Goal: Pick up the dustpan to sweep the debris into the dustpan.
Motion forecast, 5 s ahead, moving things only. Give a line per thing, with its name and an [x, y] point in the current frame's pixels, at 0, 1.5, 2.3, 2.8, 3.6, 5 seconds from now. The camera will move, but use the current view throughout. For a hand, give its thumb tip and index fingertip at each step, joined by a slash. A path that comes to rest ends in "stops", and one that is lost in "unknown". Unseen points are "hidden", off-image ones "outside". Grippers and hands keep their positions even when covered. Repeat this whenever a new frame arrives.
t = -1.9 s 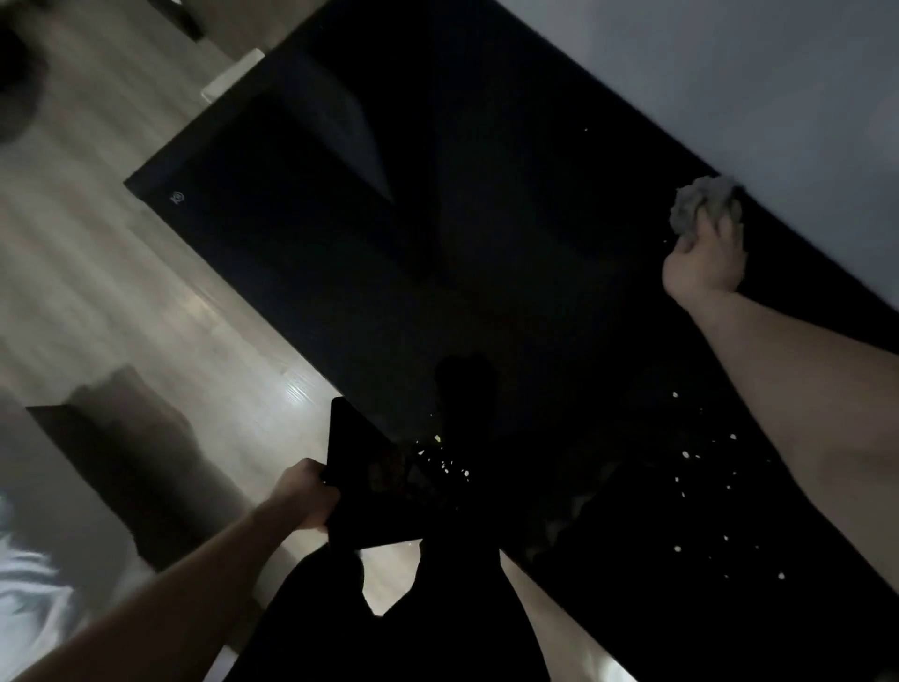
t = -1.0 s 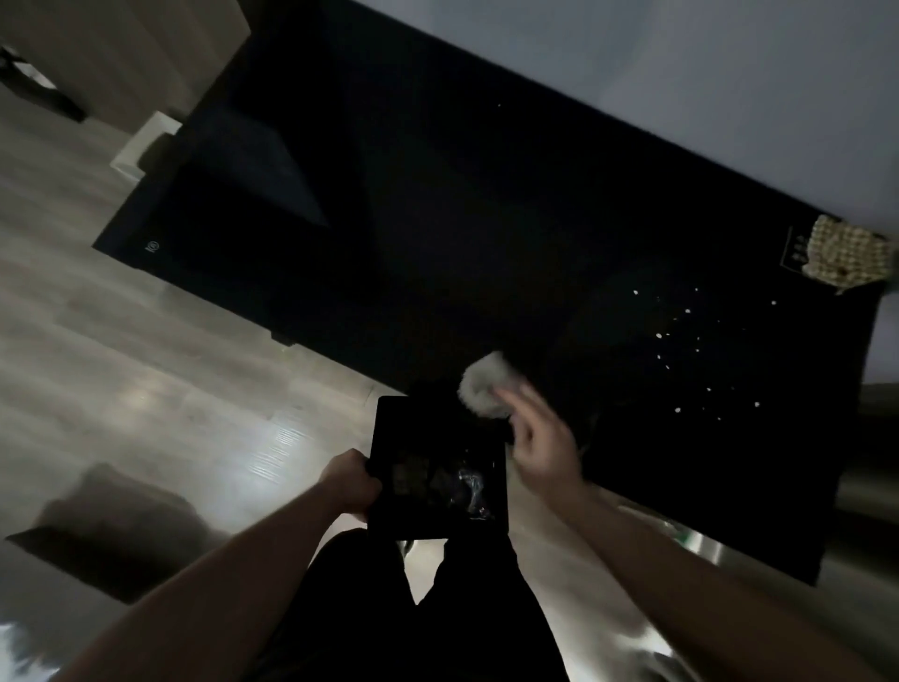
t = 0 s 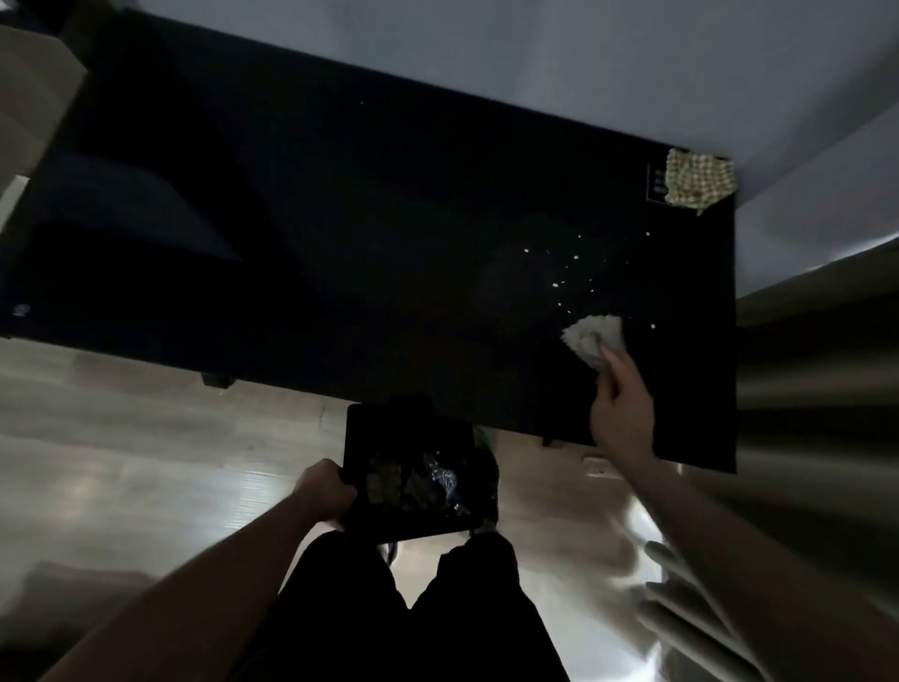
black square dustpan bin: [419, 472] [498, 477] [500, 473] [493, 474] [496, 475] [504, 476]
gray rag: [593, 339] [596, 238] [527, 332] [526, 222] [492, 236] [660, 210]
left hand: [349, 492]/[349, 503] [448, 513]/[446, 511] [450, 506]/[440, 505] [440, 514]/[436, 513] [442, 506]/[438, 503] [447, 497]/[443, 496]
right hand: [606, 379]/[602, 348] [614, 272]/[599, 241] [566, 358]/[540, 334] [543, 258]/[518, 228] [519, 263]/[502, 237] [660, 244]/[656, 212]

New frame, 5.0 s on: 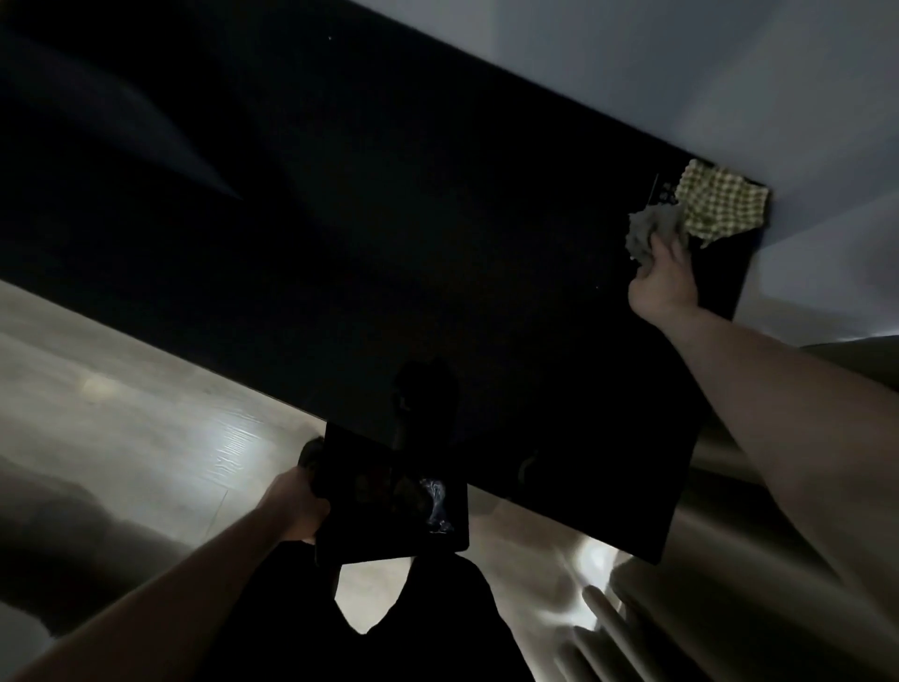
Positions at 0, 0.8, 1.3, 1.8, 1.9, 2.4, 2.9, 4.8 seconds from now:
black square dustpan bin: [395, 496] [405, 507] [412, 519] [421, 525] [430, 527] [434, 528] [429, 526] [201, 399]
gray rag: [655, 232] [448, 439] [606, 377] [480, 476] [573, 438] [536, 474] [603, 385] [242, 243]
left hand: [319, 507]/[320, 503] [333, 515]/[327, 509] [341, 521]/[334, 516] [365, 521]/[355, 516] [369, 518]/[359, 513] [375, 521]/[360, 513] [367, 518]/[353, 508] [129, 406]/[132, 413]
right hand: [645, 273]/[651, 233] [479, 480]/[462, 441] [611, 437]/[610, 385] [507, 533]/[492, 485] [593, 496]/[584, 446] [536, 531]/[533, 484] [625, 442]/[615, 402] [275, 284]/[257, 254]

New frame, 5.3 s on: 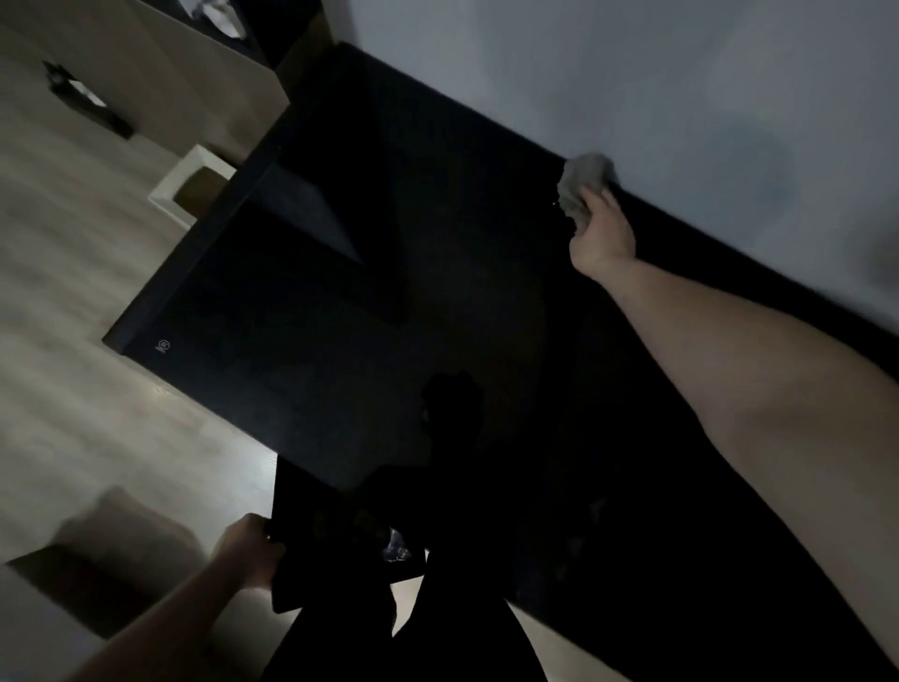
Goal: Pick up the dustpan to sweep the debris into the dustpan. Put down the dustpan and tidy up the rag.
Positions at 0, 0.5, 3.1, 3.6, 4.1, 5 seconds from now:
black square dustpan bin: [366, 544] [341, 526] [232, 264] [230, 252] [229, 240] [215, 237]
gray rag: [584, 186] [349, 449] [276, 186] [282, 190] [281, 188] [150, 263]
right hand: [583, 230]/[582, 187] [375, 469]/[343, 450] [265, 212]/[276, 175] [273, 219]/[277, 179] [266, 218]/[279, 180] [140, 277]/[134, 268]

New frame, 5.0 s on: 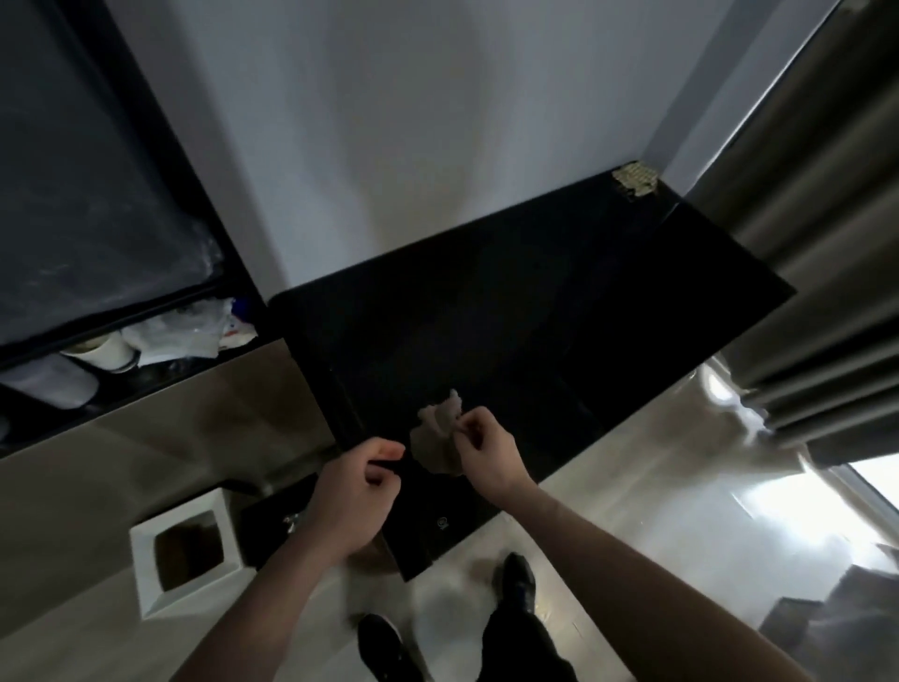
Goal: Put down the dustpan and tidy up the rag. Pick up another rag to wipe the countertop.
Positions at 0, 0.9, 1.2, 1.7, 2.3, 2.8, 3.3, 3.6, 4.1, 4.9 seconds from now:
gray rag: [437, 436] [753, 389] [768, 342] [766, 258] [747, 240] [720, 197] [677, 211] stops
yellow checkered rag: [635, 179] [635, 179] [635, 179] [635, 179] [635, 179] [635, 179] [635, 179] [636, 179] [655, 189] [705, 284]
left hand: [394, 471]/[408, 449] [751, 379]/[755, 374] [768, 321]/[768, 319] [755, 246]/[755, 245] [733, 233]/[730, 234] [711, 184]/[699, 185] [679, 248]/[639, 228] [669, 271]/[622, 239] [672, 265]/[627, 241] [645, 347]/[610, 328]
right hand: [458, 432]/[455, 428] [767, 389]/[765, 377] [777, 330]/[781, 324] [777, 257]/[780, 250] [759, 235]/[756, 230] [727, 181]/[715, 179] [710, 220]/[686, 220] [661, 182]/[649, 167] [679, 176]/[672, 182] [729, 276]/[725, 275]

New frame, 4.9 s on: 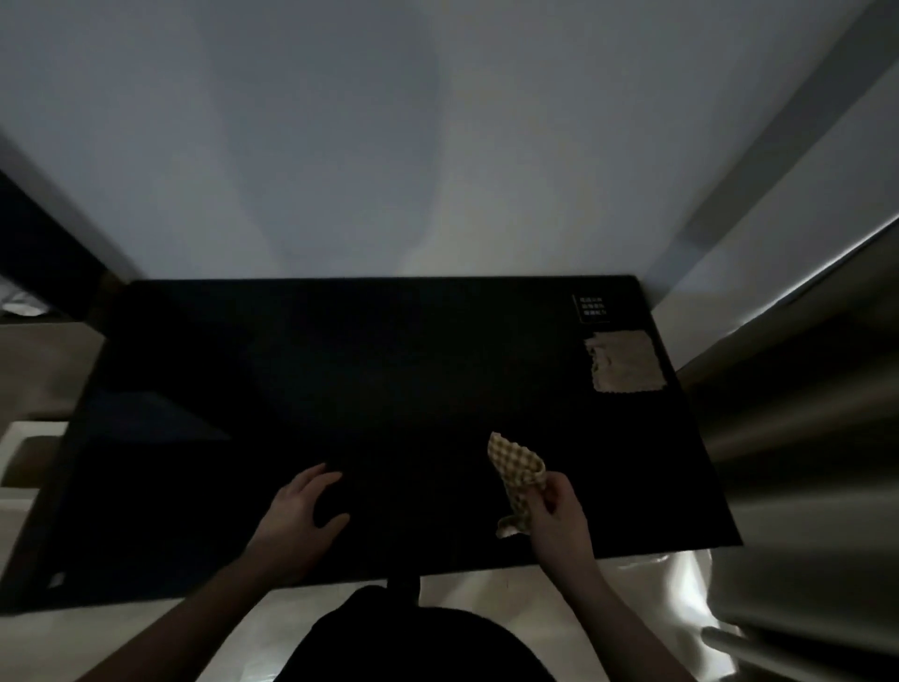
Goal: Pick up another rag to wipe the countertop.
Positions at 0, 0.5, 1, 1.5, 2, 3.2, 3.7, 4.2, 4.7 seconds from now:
yellow checkered rag: [517, 475] [434, 503] [345, 495] [312, 506] [185, 444] [147, 437] [198, 379] [145, 491] [263, 343]
left hand: [346, 517]/[341, 470] [145, 609]/[130, 567] [48, 522]/[29, 495] [70, 455]/[53, 445] [70, 448]/[61, 443] stops
right hand: [529, 484]/[527, 479] [447, 524]/[445, 509] [320, 514]/[333, 491] [285, 498]/[334, 476] [190, 470]/[178, 416] [149, 433]/[137, 426] [191, 388]/[192, 357] [144, 485]/[131, 467] [248, 354]/[260, 327]

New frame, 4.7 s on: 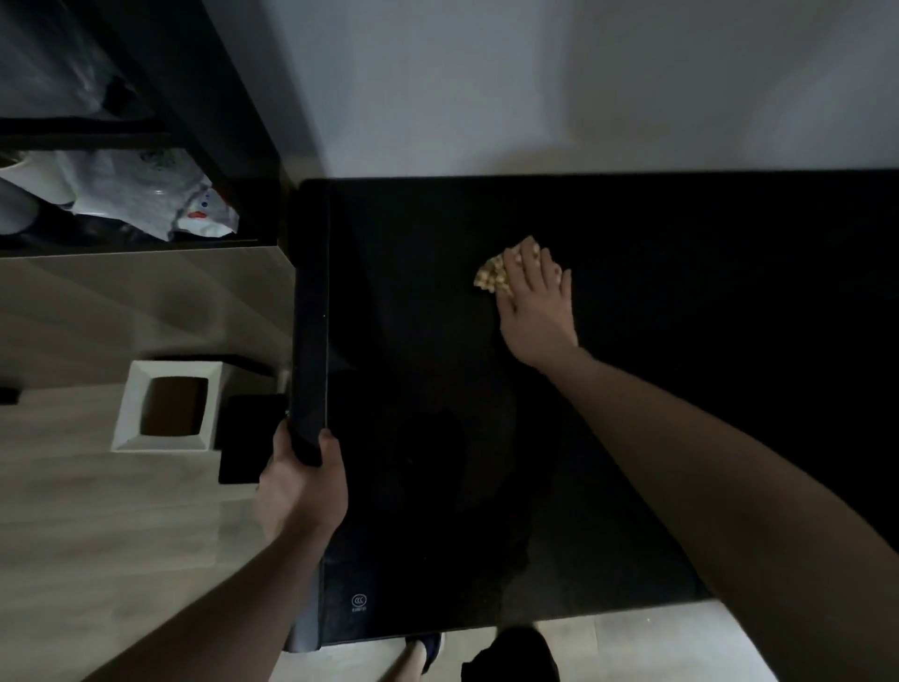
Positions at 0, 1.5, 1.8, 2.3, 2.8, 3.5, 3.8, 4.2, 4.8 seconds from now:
yellow checkered rag: [503, 273] [535, 520] [532, 243] [488, 260] [556, 571] [574, 250] [585, 451] [609, 358] [623, 332]
left hand: [321, 430]/[293, 419] [323, 432]/[296, 420] [324, 431]/[296, 419] [321, 433]/[297, 428] [329, 436]/[306, 440] [327, 448]/[294, 440] [332, 450]/[302, 442] [332, 449]/[297, 440] [333, 450]/[309, 445]
right hand: [506, 291]/[513, 251] [571, 538]/[522, 510] [559, 262]/[538, 233] [504, 286]/[490, 249] [592, 592]/[550, 557] [570, 269]/[567, 230] [603, 478]/[573, 440] [640, 366]/[612, 339] [635, 355]/[621, 314]

